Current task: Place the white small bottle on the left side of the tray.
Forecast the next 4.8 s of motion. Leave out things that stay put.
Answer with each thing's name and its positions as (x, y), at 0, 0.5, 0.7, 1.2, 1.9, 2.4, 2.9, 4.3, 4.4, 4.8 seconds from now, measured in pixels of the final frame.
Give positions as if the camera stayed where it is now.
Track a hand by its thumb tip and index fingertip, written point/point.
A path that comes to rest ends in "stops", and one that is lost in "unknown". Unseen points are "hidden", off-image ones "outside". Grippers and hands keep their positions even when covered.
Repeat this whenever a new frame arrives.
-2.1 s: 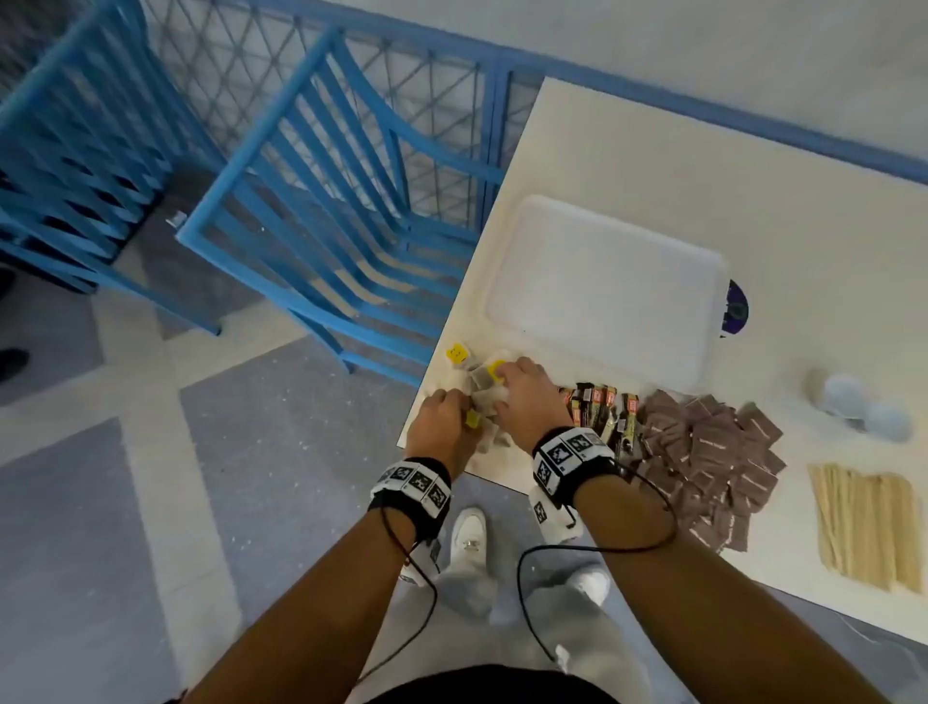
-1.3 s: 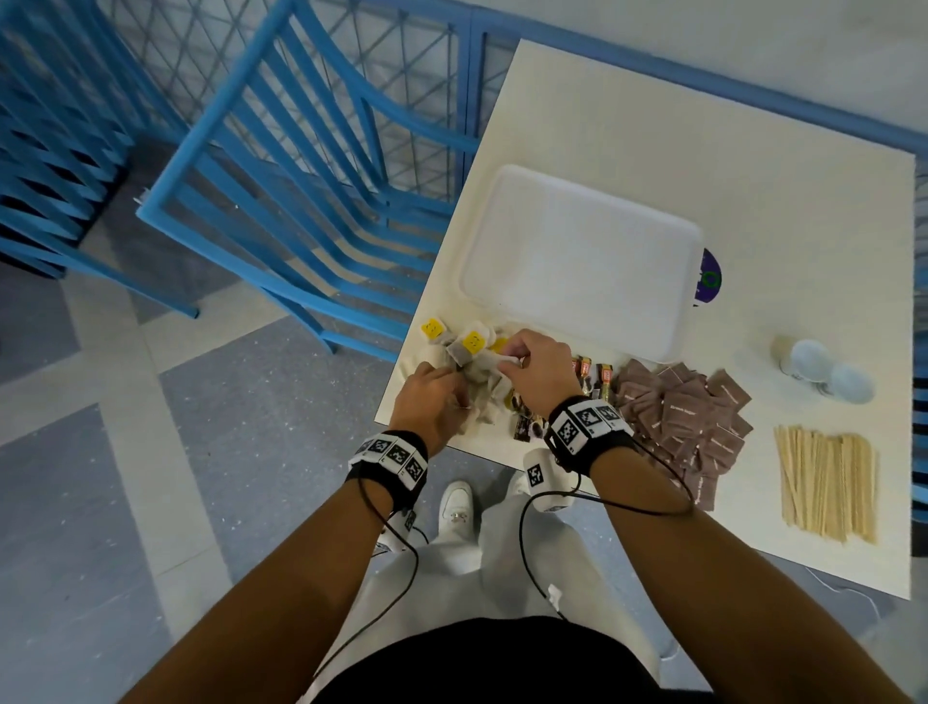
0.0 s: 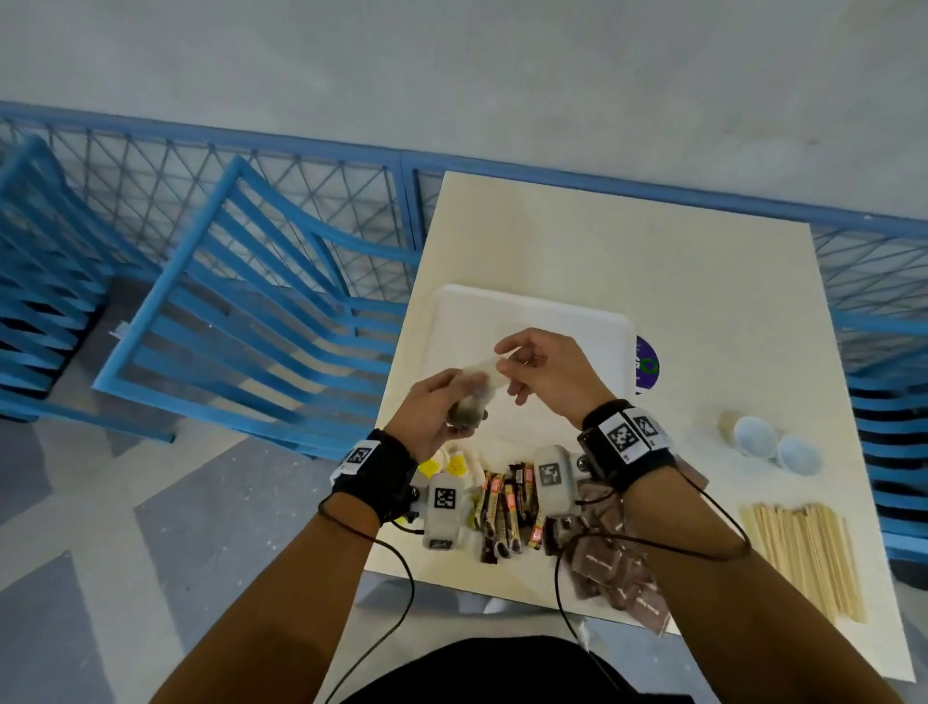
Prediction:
white tea bag: hidden (445, 350) (461, 337) (453, 330) (445, 293) stops
white tea bag: hidden hidden hidden hidden hidden hidden (404, 329) (425, 297) stops
left hand: (482, 381)/(482, 383) (441, 340)/(453, 376) (437, 322)/(454, 353) (450, 324)/(451, 346) (410, 343)/(409, 356) (409, 348)/(416, 349) (408, 357)/(414, 342) (398, 348)/(401, 354) stops
right hand: (505, 363)/(500, 356) (462, 338)/(457, 334) (475, 325)/(468, 323) (460, 323)/(466, 329) (449, 299)/(456, 302) (454, 295)/(464, 296) (417, 341)/(421, 337) (447, 316)/(450, 314) (450, 314)/(455, 310) (446, 303)/(458, 298)

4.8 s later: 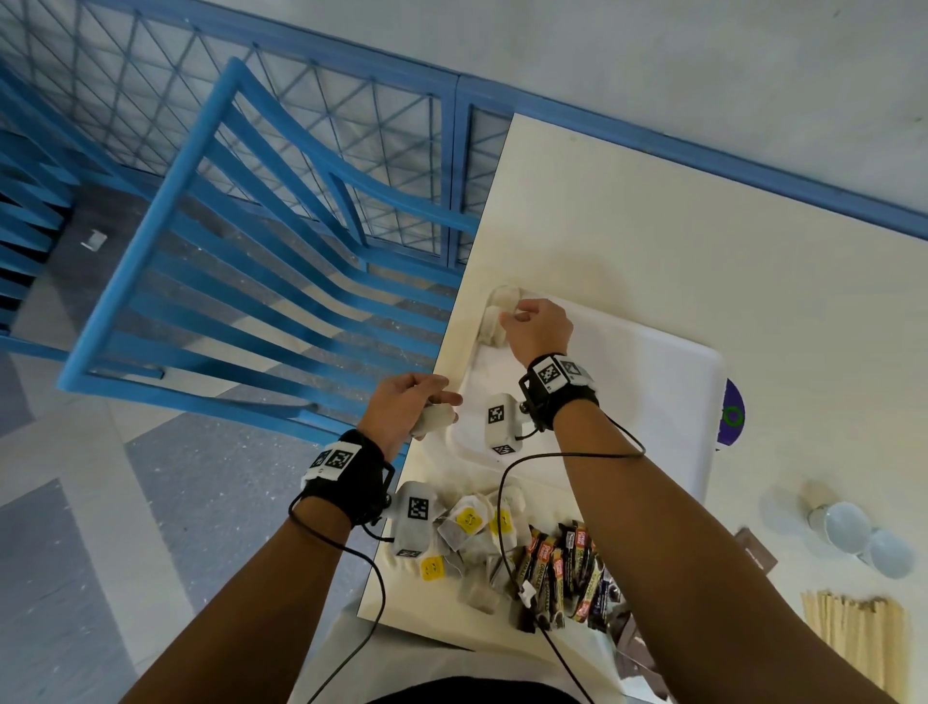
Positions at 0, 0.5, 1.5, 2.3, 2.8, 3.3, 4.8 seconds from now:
white tea bag: hidden hidden (451, 392) (472, 368) (492, 334) (489, 333) (495, 327)
left hand: (442, 378)/(444, 384) (437, 397)/(451, 381) (445, 389)/(443, 375) (459, 380)/(457, 383) (436, 383)/(437, 385) (435, 384)/(438, 384) (453, 391)/(453, 388)
right hand: (506, 314)/(519, 305) (520, 338)/(516, 323) (518, 321)/(529, 307) (468, 385)/(477, 384) (505, 347)/(504, 350) (498, 338)/(504, 347) (465, 379)/(472, 374)

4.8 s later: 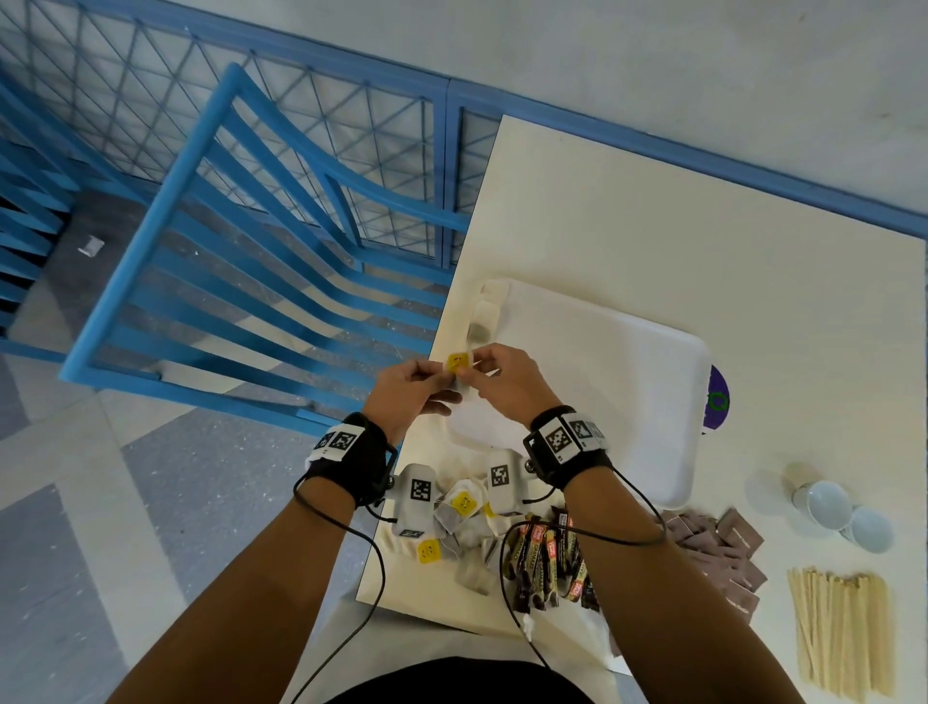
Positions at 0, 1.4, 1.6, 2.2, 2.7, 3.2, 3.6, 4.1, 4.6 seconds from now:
tea bag with yellow tag: (458, 366) (482, 331) stops
tea bag with yellow tag: hidden hidden hidden (498, 510) (526, 481) (509, 422) (488, 397) (478, 350) (479, 352)
tea bag with yellow tag: hidden hidden hidden hidden (470, 454) (478, 447) (461, 412) (420, 393) (422, 398)
left hand: (447, 377)/(446, 375) (432, 389)/(436, 385) (449, 420)/(447, 414) (465, 495)/(471, 475) (482, 452)/(464, 456) (496, 433)/(511, 438) (486, 413)/(484, 405) (429, 386)/(435, 387) (437, 396)/(433, 389)
right hand: (458, 366)/(465, 361) (503, 355)/(503, 356) (498, 404)/(497, 402) (498, 507)/(501, 502) (534, 467)/(526, 466) (508, 415)/(507, 402) (495, 403)/(501, 402) (481, 353)/(485, 351) (488, 352)/(500, 352)

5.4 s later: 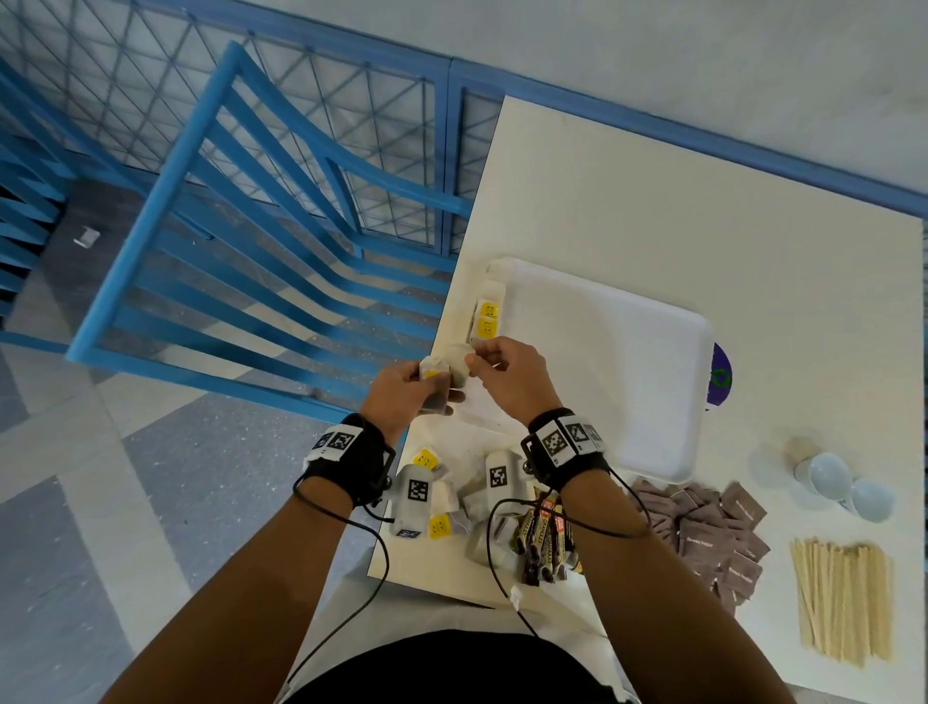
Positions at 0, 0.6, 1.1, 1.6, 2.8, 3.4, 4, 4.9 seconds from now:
white tea bag: (458, 359) (477, 349) (479, 346) stops
white tea bag: hidden hidden hidden (453, 371) (475, 359) (479, 351) stops
tea bag with yellow tag: (434, 379) (421, 385) (430, 381) (442, 386) (432, 395) (442, 385) (474, 374) (473, 371)
left hand: (446, 377)/(452, 373) (432, 384)/(436, 384) (436, 389)/(443, 383) (451, 391)/(449, 378) (434, 395)/(434, 396) (443, 393)/(442, 390) (430, 394)/(437, 395) (421, 403)/(432, 399)
right hand: (469, 355)/(473, 351) (482, 356)/(485, 356) (488, 353)/(493, 354) (461, 366)/(462, 367) (488, 361)/(494, 358) (455, 373)/(456, 374) (477, 379)/(481, 380) (484, 376)/(494, 377)

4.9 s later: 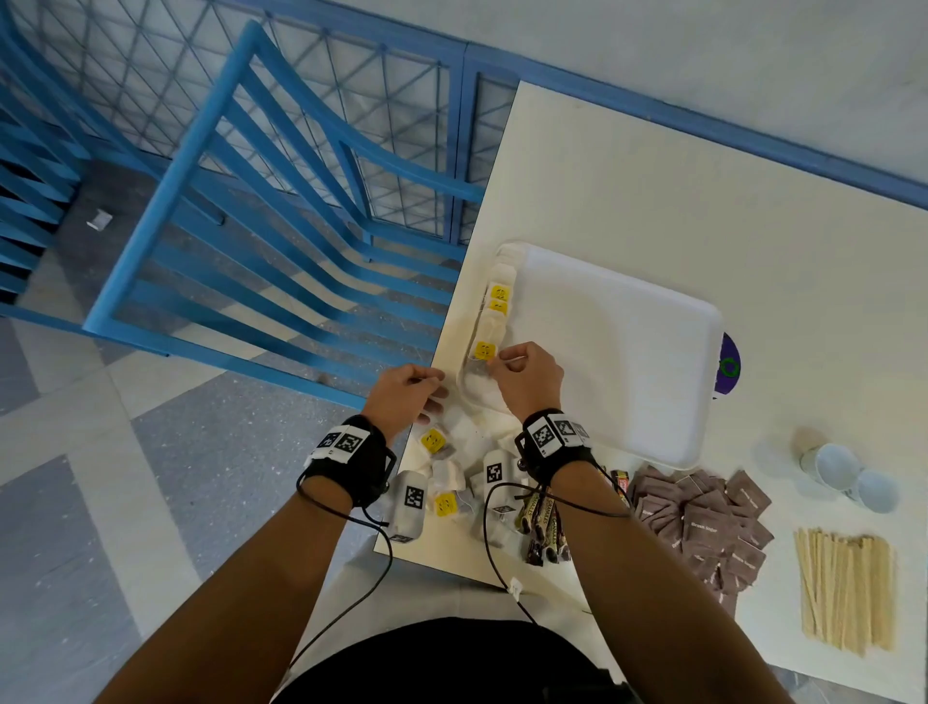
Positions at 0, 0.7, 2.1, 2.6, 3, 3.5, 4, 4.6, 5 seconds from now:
white tea bag: hidden hidden hidden (470, 416) (472, 401) (481, 385) (472, 371) stops
white tea bag: hidden hidden hidden hidden hidden (454, 395) (420, 388) (424, 383) (440, 364)
left hand: (431, 382)/(441, 379) (439, 444)/(443, 427) (420, 476)/(411, 465) (455, 422)/(466, 399) (474, 389)/(464, 405) (452, 386)/(451, 403) (418, 386)/(416, 396) (415, 381)/(420, 393) (437, 362)/(436, 375)
right hand: (494, 358)/(503, 359) (474, 445)/(473, 437) (447, 481)/(453, 474) (487, 410)/(494, 413) (489, 397)/(499, 392) (487, 385)/(487, 381) (478, 364)/(480, 358) (485, 363)/(496, 365) (494, 360)/(497, 361)

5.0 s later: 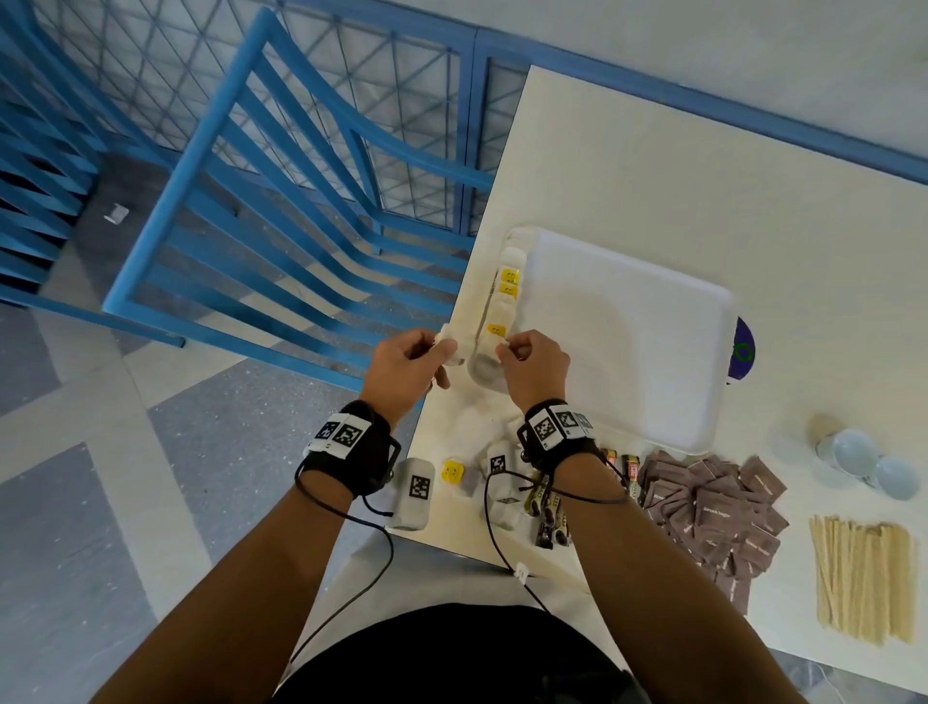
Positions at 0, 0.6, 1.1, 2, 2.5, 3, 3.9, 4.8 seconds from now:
white tea bag: (450, 344) (432, 356) (455, 349) (487, 360) (488, 372) (487, 366) (484, 361) (486, 356)
left hand: (447, 342)/(446, 356) (428, 361)/(429, 367) (445, 353)/(446, 364) (426, 380)/(435, 374) stops
right hand: (504, 342)/(507, 344) (504, 343)/(512, 340) (458, 339)/(463, 341) (495, 357)/(502, 355) (495, 367)/(496, 368) (490, 363)/(510, 352) (494, 348)/(501, 345) (497, 348)/(510, 342)

